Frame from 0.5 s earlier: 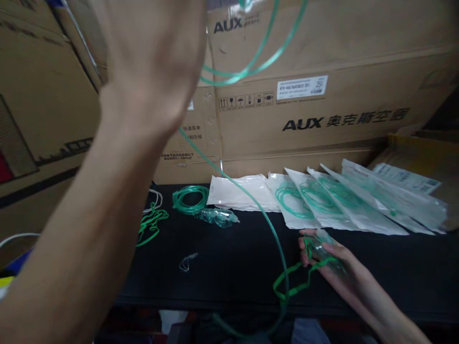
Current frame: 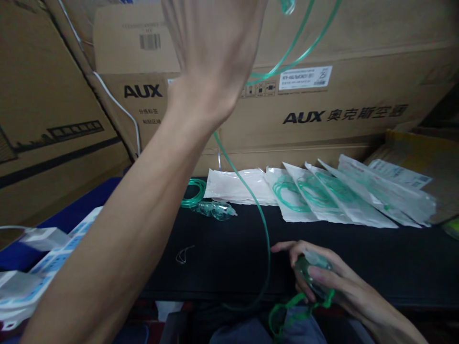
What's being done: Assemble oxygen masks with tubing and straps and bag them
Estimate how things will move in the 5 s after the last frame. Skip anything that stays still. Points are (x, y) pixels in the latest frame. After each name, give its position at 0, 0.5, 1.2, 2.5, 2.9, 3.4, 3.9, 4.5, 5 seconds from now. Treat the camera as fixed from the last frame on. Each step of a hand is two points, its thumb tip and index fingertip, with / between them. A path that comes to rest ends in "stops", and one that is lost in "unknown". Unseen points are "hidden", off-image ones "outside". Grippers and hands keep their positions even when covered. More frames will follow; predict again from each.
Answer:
green oxygen tubing: hidden (264, 109) (258, 237) (255, 255) (260, 261) (264, 260) (263, 268) (266, 270) (263, 273)
clear oxygen mask with green strap: (313, 273) (302, 250) (309, 250) (319, 292) (326, 286) (321, 277) (327, 275) (318, 292) (311, 283)
right hand: (312, 267)/(296, 265) (298, 235)/(286, 241) (297, 241)/(292, 243) (301, 296)/(290, 275) (316, 292)/(298, 277) (310, 285)/(297, 271) (313, 277)/(304, 265) (308, 294)/(287, 260) (302, 288)/(279, 266)

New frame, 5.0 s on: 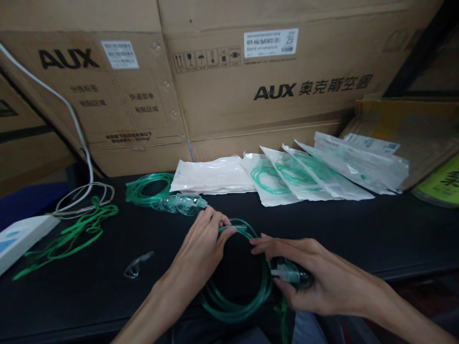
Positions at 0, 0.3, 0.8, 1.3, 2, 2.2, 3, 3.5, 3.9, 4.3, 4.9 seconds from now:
green oxygen tubing: (237, 271) (234, 274) (227, 264) (225, 280) (222, 258) (219, 256) (214, 253) (212, 255) (212, 261) (211, 265) (211, 271)
clear oxygen mask with green strap: (291, 273) (282, 259) (255, 245) (251, 258) (240, 230) (241, 231) (235, 223) (235, 226) (235, 229) stops
left hand: (229, 227)/(228, 230) (225, 228)/(232, 228) (210, 223)/(216, 221) (223, 234)/(243, 222) (209, 221)/(217, 221) (207, 214)/(210, 214) (198, 215)/(206, 214) (202, 218)/(212, 213) (209, 223)/(213, 221) (212, 225)/(216, 226) (213, 222)/(216, 231)
right hand: (283, 281)/(254, 259) (278, 272)/(251, 253) (231, 248)/(231, 248) (241, 285)/(232, 255) (219, 224)/(220, 227) (225, 214)/(231, 229) (225, 209)/(226, 224) (223, 216)/(225, 227) (223, 222)/(223, 231) (219, 226)/(223, 233) (221, 226)/(224, 234)

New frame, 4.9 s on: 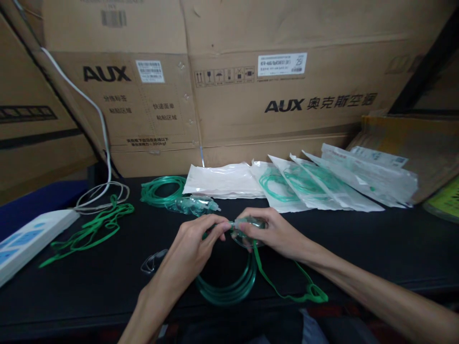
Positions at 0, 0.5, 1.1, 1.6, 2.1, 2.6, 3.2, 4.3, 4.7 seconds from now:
green oxygen tubing: (226, 269) (227, 270) (223, 270) (225, 273) (241, 236) (250, 225) (260, 218) (295, 226) (295, 227)
clear oxygen mask with green strap: (248, 232) (249, 232) (253, 227) (257, 221) (254, 195) (255, 185) (273, 178) (301, 181) (298, 182)
left hand: (227, 224)/(229, 233) (224, 225)/(230, 231) (227, 239)/(226, 225) (221, 235)/(229, 228) (226, 206)/(231, 200) (240, 194)/(239, 200) (246, 190)/(244, 181) (241, 181)/(236, 174) unknown
right hand: (236, 226)/(237, 235) (236, 227)/(236, 236) (239, 235)/(236, 231) (246, 243)/(244, 220) (257, 191)/(248, 197) (245, 189)/(242, 193) (257, 180)/(261, 181) (296, 191)/(294, 191) (294, 192)/(289, 190)

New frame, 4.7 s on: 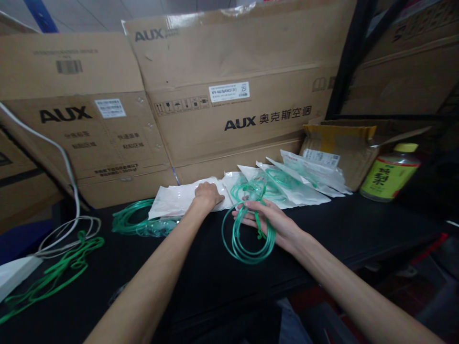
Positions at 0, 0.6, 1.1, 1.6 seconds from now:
green oxygen tubing: (249, 233) (249, 235) (271, 264) (276, 307)
clear oxygen mask with green strap: (249, 193) (250, 193) (270, 198) (268, 232)
white packaging bag: (186, 199) (187, 198) (199, 190) (216, 224)
right hand: (245, 203)/(244, 200) (244, 204)/(245, 201) (261, 225)/(255, 217) (254, 258)/(247, 239)

